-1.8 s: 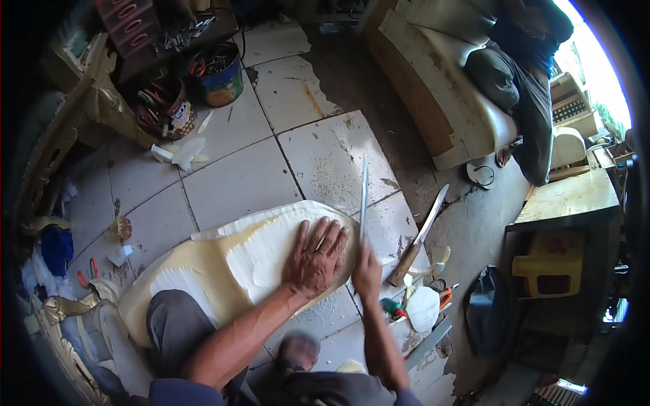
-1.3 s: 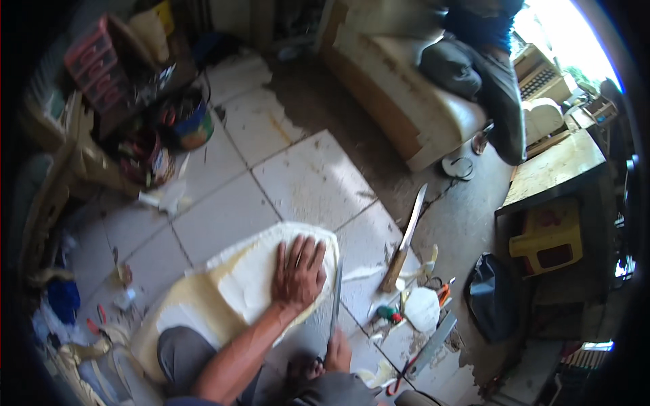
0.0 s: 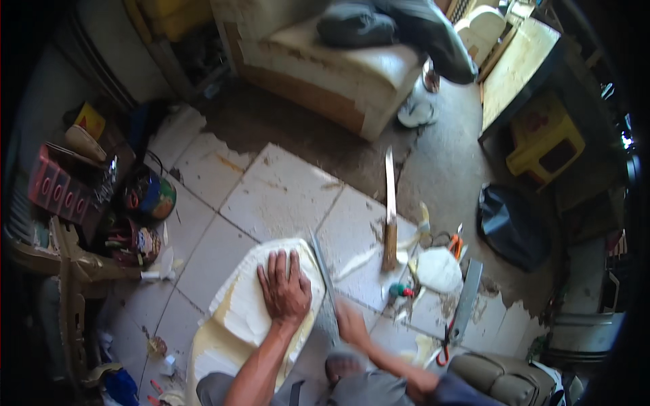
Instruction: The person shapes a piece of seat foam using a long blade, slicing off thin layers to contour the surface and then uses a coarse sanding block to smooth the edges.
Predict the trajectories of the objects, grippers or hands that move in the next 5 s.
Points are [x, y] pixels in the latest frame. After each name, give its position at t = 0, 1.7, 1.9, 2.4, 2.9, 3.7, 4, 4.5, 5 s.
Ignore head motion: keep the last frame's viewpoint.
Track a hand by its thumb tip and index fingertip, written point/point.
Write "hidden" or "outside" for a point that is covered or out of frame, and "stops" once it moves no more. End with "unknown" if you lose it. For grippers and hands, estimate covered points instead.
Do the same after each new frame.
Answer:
flat metal sanding rasp: [327, 279] [271, 238] [309, 238] [273, 243] [324, 240] [255, 249] [267, 237] [279, 244] [298, 229]
right hand: [337, 314]/[333, 302] [316, 252]/[310, 242] [341, 253]/[330, 241] [319, 260]/[306, 247] [341, 256]/[331, 247] [302, 250]/[294, 245] [308, 245]/[302, 240] [307, 251]/[307, 247] [327, 248]/[326, 244]

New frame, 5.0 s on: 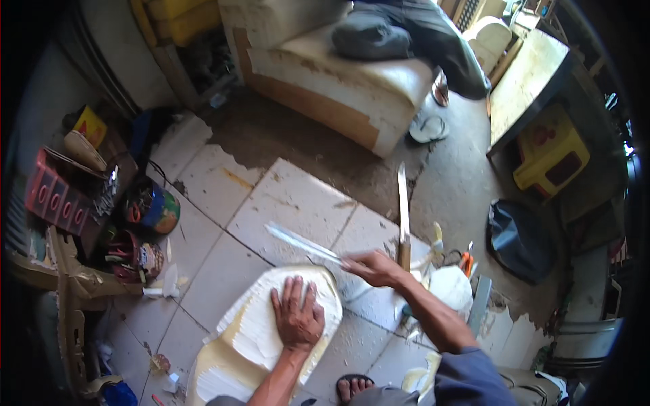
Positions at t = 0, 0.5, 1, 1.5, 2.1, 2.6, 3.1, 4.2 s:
flat metal sanding rasp: [315, 249] [335, 282] [309, 242] [330, 261] [334, 262] [300, 270] [322, 255] [335, 331]
large cream and white seat foam: [254, 345] [253, 346] [260, 346] [255, 347] [259, 342] [260, 349] [263, 341] [267, 349]
left hand: [315, 303]/[313, 283] [313, 304]/[312, 285] [311, 304]/[310, 284] [313, 303]/[312, 284] [318, 312]/[316, 295] [313, 313]/[313, 296] [308, 309]/[307, 291] [300, 296]/[296, 278]
right hand: [346, 269]/[343, 264] [347, 304]/[346, 297] [337, 277]/[332, 268] [344, 277]/[336, 268] [354, 276]/[342, 267] [346, 285]/[337, 277] [345, 287]/[340, 280] [338, 334]/[335, 333]

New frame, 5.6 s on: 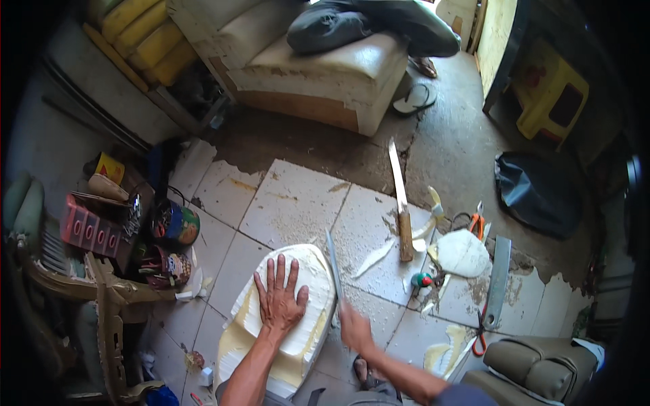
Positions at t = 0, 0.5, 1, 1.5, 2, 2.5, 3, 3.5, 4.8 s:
flat metal sanding rasp: [337, 279] [347, 261] [333, 264] [310, 258] [277, 273] [342, 262] [287, 251] [281, 280] [302, 268]
large cream and white seat foam: [269, 335] [269, 335] [270, 333] [261, 326] stops
left hand: [304, 287]/[293, 259] [303, 290]/[294, 262] [305, 288]/[297, 261] [320, 301]/[313, 282] [319, 301]/[316, 284] stops
right hand: [342, 307]/[340, 300] [354, 290]/[347, 294] [342, 278]/[341, 282] [331, 257]/[327, 252] [296, 258]/[308, 264] [340, 249]/[347, 253] [292, 227]/[298, 235] [285, 257]/[290, 263] [308, 248]/[316, 257]

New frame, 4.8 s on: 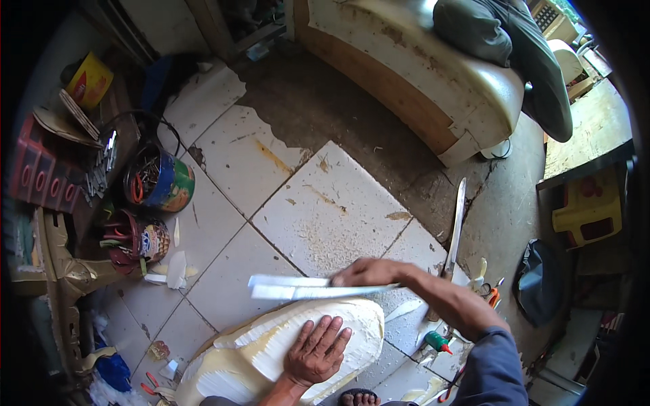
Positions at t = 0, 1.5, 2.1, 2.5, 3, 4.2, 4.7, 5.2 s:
flat metal sanding rasp: [317, 287] [377, 239] [377, 239] [377, 239] [377, 239] [377, 239] [377, 239] [394, 223]
large cream and white seat foam: [264, 360] [325, 389] [304, 383] [279, 374] [272, 375] [288, 325] [277, 336] [285, 346]
long knife with wooden handle: [454, 242] [454, 242] [454, 242] [454, 242] [454, 242] [483, 242] [496, 298] [496, 298]
left hand: [337, 350]/[349, 331] [366, 356]/[377, 338] [321, 380]/[325, 364] outside [299, 395]/[284, 388] [219, 343]/[204, 329] [213, 351]/[197, 337] [260, 354]/[244, 331]
right hand: [343, 279]/[341, 283] [463, 348]/[467, 341] [346, 348]/[360, 319] [363, 386]/[365, 378] [369, 337]/[378, 314] [478, 251]/[501, 234] [425, 258]/[432, 235] [391, 250]/[398, 219]

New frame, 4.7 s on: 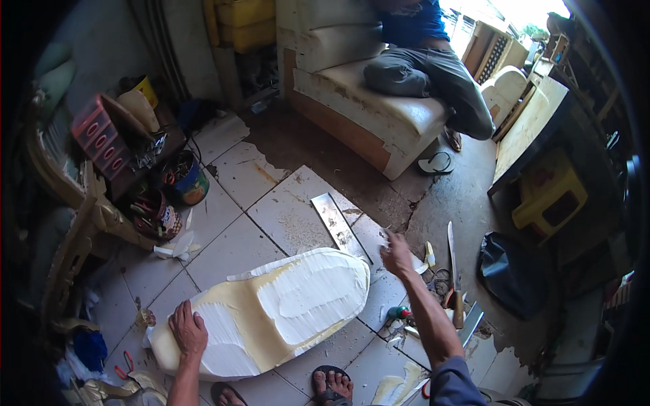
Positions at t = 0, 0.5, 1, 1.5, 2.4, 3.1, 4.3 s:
flat metal sanding rasp: [340, 229] [354, 223] [370, 249] [353, 242] [306, 299] [351, 245] [304, 314]
left hand: [200, 317]/[189, 302] [242, 317]/[231, 293] [246, 306]/[235, 285] unknown
right hand: [383, 249]/[386, 229] [356, 248]/[359, 224] [363, 276]/[369, 254] [342, 257]/[358, 248] [318, 299]/[315, 279] [342, 271]/[341, 255] [325, 300]/[321, 281]

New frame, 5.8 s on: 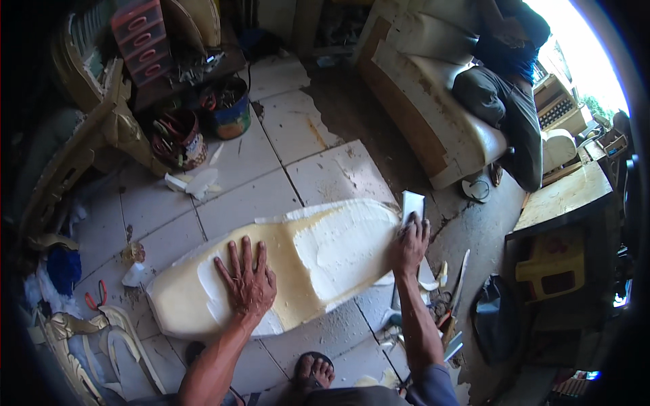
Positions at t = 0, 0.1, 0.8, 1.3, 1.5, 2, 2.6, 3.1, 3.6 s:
flat metal sanding rasp: [408, 235] [358, 252] [366, 270] [399, 239] [371, 283] [400, 235] [396, 241] [341, 257] [384, 232]
right hand: [360, 261]/[365, 243] [348, 268]/[352, 249] [368, 260]/[377, 248] [378, 251]/[388, 241] [368, 268]/[381, 257] [386, 238]/[397, 226] [376, 251]/[388, 241] [355, 257]/[359, 239] [362, 239]/[361, 231]

